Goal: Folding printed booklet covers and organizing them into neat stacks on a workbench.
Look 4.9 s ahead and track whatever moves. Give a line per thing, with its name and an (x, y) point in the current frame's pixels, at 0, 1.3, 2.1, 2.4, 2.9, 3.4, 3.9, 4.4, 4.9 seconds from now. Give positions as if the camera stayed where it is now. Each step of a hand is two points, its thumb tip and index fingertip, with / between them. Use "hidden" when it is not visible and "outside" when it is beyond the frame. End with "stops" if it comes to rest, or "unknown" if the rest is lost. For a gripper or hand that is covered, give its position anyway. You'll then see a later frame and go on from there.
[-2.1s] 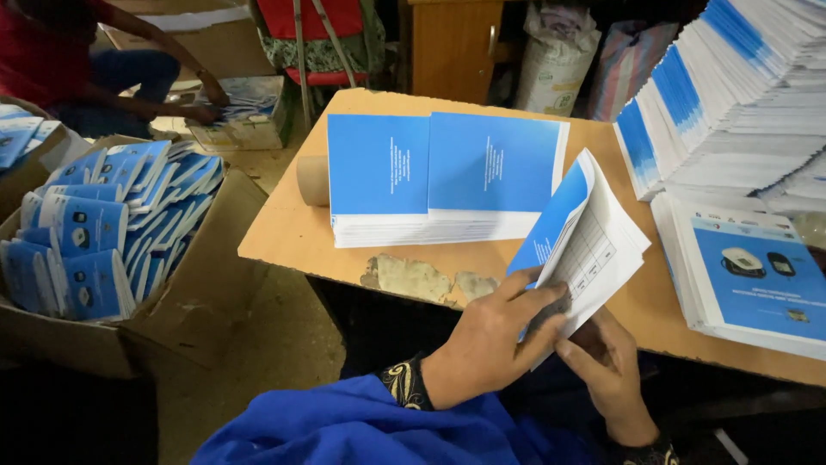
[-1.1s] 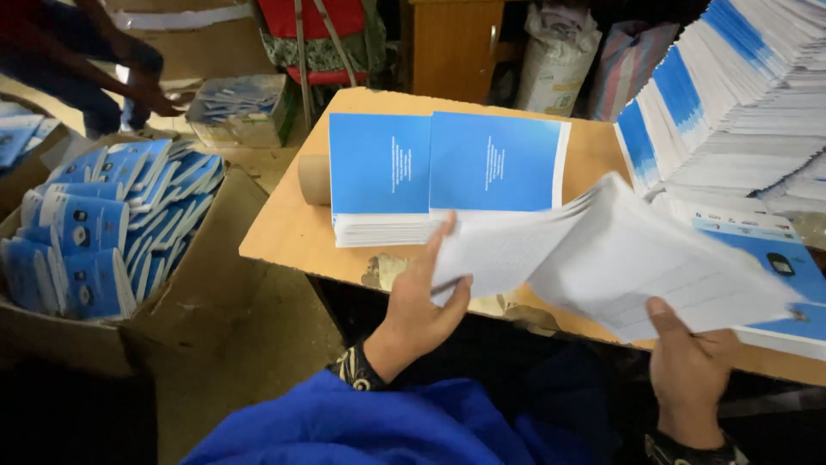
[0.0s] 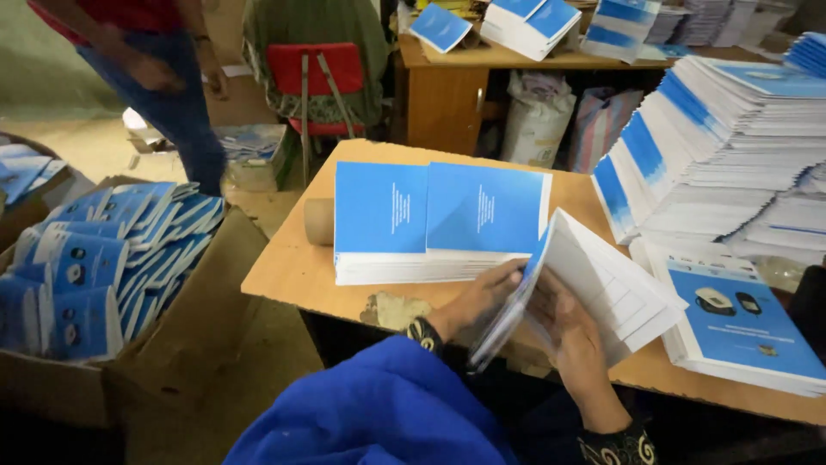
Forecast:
blue and white booklet: (574, 284) (478, 128) (398, 205) stops
blue and white booklet: (736, 314) (736, 314) (736, 314) (736, 314) (723, 331) (623, 315) (611, 308) (560, 331) (566, 270)
left hand: (518, 275)/(533, 264) (345, 289)/(344, 276) (400, 317)/(399, 289) (395, 315)/(400, 294) (427, 316)/(436, 302) (539, 362)/(540, 308) (556, 375)/(581, 310) (538, 347)/(542, 306) (459, 285)/(462, 255)
right hand: (560, 298)/(535, 276) (631, 154)/(621, 128) (433, 156)/(458, 175) (518, 195)/(545, 228) (669, 345)/(669, 303) (679, 354)/(677, 321) (622, 357)/(638, 330) (584, 358)/(584, 337) (665, 323)/(681, 307)

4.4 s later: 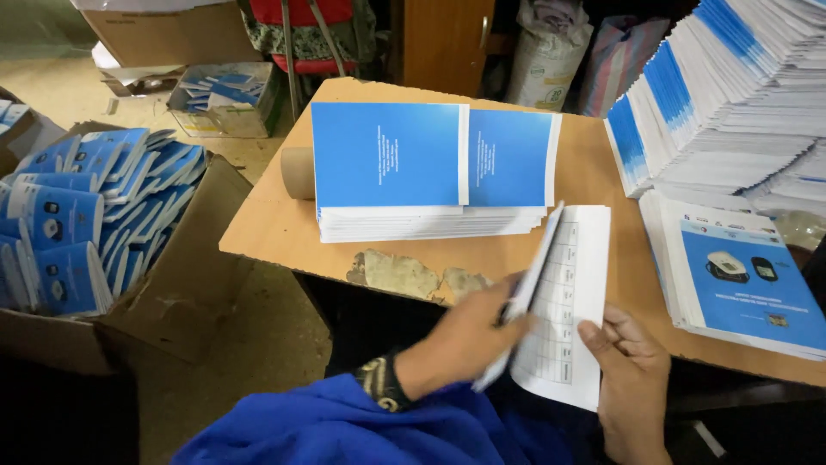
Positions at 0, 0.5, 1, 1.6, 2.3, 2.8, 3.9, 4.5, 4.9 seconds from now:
blue and white booklet: (558, 304) (575, 243) (582, 245) (542, 250) (568, 247) (557, 237) (571, 265) (482, 253) (552, 79)
left hand: (532, 317)/(540, 272) (448, 249)/(452, 214) (472, 281)/(471, 227) (558, 352)/(533, 286) (473, 268)/(493, 229) (454, 272)/(457, 242) (515, 253)/(527, 236) (506, 269)/(493, 252) (412, 249)/(400, 226)
right hand: (581, 327)/(583, 304) (673, 289)/(693, 273) (613, 290)/(639, 264) (553, 332)/(562, 321) (571, 285)/(581, 277) (602, 290)/(623, 270) (670, 267)/(628, 255) (590, 203)/(665, 237) (733, 95)/(725, 84)

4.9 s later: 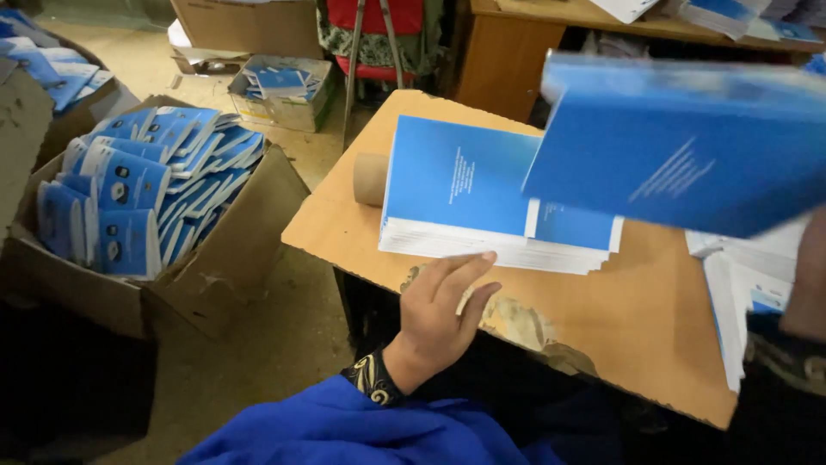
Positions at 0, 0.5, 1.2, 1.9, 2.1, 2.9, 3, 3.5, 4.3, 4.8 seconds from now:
blue and white booklet: (678, 142) (561, 194) (572, 200) stops
blue and white booklet: outside outside (806, 364) (781, 342) (773, 339) (613, 324) (640, 316) (660, 299) (652, 318) (667, 317)
left hand: (500, 286)/(495, 263) (494, 315)/(504, 282) (498, 305)/(506, 283) (586, 379)/(601, 368) (585, 380)/(598, 369) (576, 340)/(582, 327) (542, 314)/(540, 292) (539, 310)/(525, 280) (627, 405)/(615, 339) (547, 329)/(568, 304)
right hand: outside (624, 162)/(627, 171) (718, 375)/(777, 358) (730, 353)/(735, 351) (770, 345)/(762, 357) (664, 376)/(658, 359) (708, 375)/(710, 362) (666, 359)/(683, 337) (639, 386)/(605, 378) (619, 352)/(643, 339)

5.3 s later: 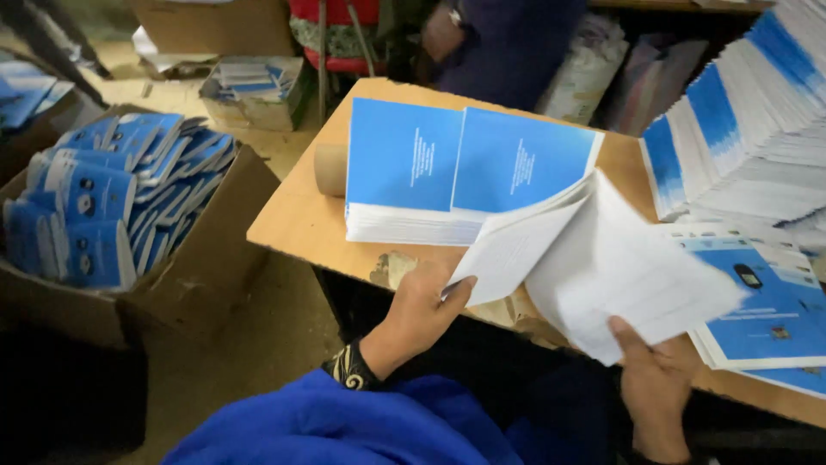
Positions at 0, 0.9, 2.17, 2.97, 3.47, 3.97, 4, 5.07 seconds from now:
blue and white booklet: (594, 258) (594, 269) (442, 61) (376, 160) (413, 160) stops
blue and white booklet: (755, 297) (755, 297) (755, 297) (755, 297) (724, 291) (652, 271) (635, 277) (590, 248)
left hand: (467, 278)/(471, 249) (538, 227)/(560, 214) (381, 258)/(360, 217) (411, 273)/(402, 232) (419, 267)/(419, 239) (568, 355)/(578, 295) (576, 357)/(580, 287) (456, 261)/(452, 218)
right hand: (620, 313)/(639, 291) (600, 269)/(561, 233) (609, 30)/(596, 3) (494, 110)/(511, 159) (669, 317)/(721, 288) (664, 333)/(667, 345) (647, 333)/(651, 330) (680, 314)/(691, 317)

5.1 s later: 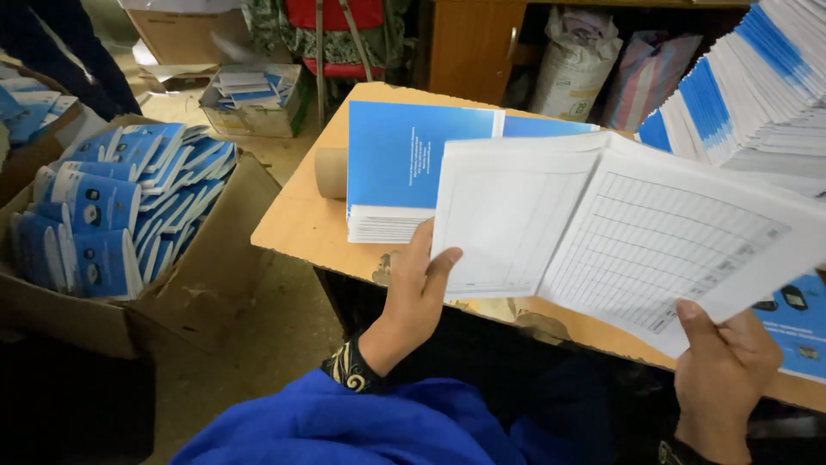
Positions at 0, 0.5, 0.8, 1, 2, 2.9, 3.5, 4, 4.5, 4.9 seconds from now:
blue and white booklet: (587, 232) (596, 240) (578, 252) (573, 256) (591, 253) (594, 254) (596, 285) (588, 284) (543, 193) (526, 156)
left hand: (457, 250)/(453, 209) (492, 292)/(530, 272) (572, 351)/(556, 279) (572, 356)/(555, 280) (465, 261)/(464, 229) (509, 202)/(534, 189) (531, 267)/(543, 241) (543, 298)/(540, 279) (443, 248)/(437, 222) (458, 265)/(453, 233)
right hand: (679, 303)/(690, 305) (604, 308)/(614, 287) (583, 334)/(565, 333) (606, 334)/(574, 297) (634, 301)/(659, 287) (603, 317)/(593, 287) (707, 291)/(677, 287) (608, 227)/(696, 253) unknown

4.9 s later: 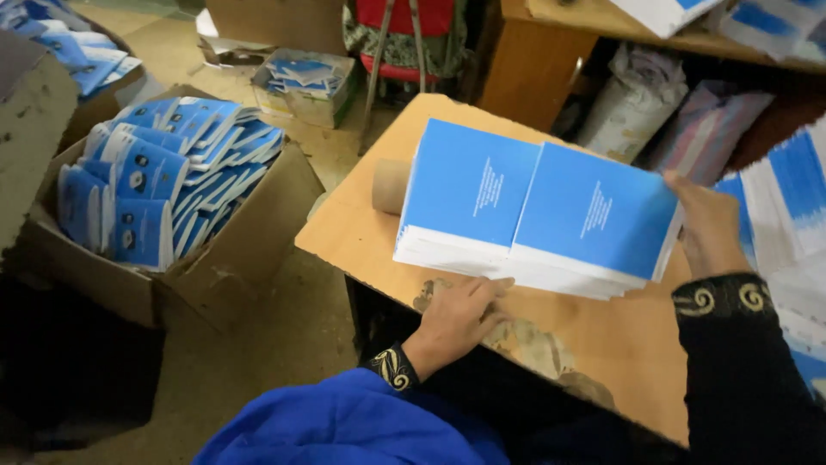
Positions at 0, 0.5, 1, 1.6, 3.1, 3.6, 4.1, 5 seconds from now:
left hand: (510, 316)/(510, 282) (506, 319)/(508, 292) (536, 348)/(541, 329) (602, 430)/(623, 406) (549, 345)/(554, 314) (545, 351)/(544, 344) (557, 369)/(571, 336) (653, 438)/(650, 379)
right hand: (665, 175)/(682, 197) (726, 342)/(804, 348) (793, 445)/(792, 429) outside (780, 416)/(787, 400) (710, 405)/(746, 392) (671, 408)/(691, 389) (596, 419)/(626, 371)

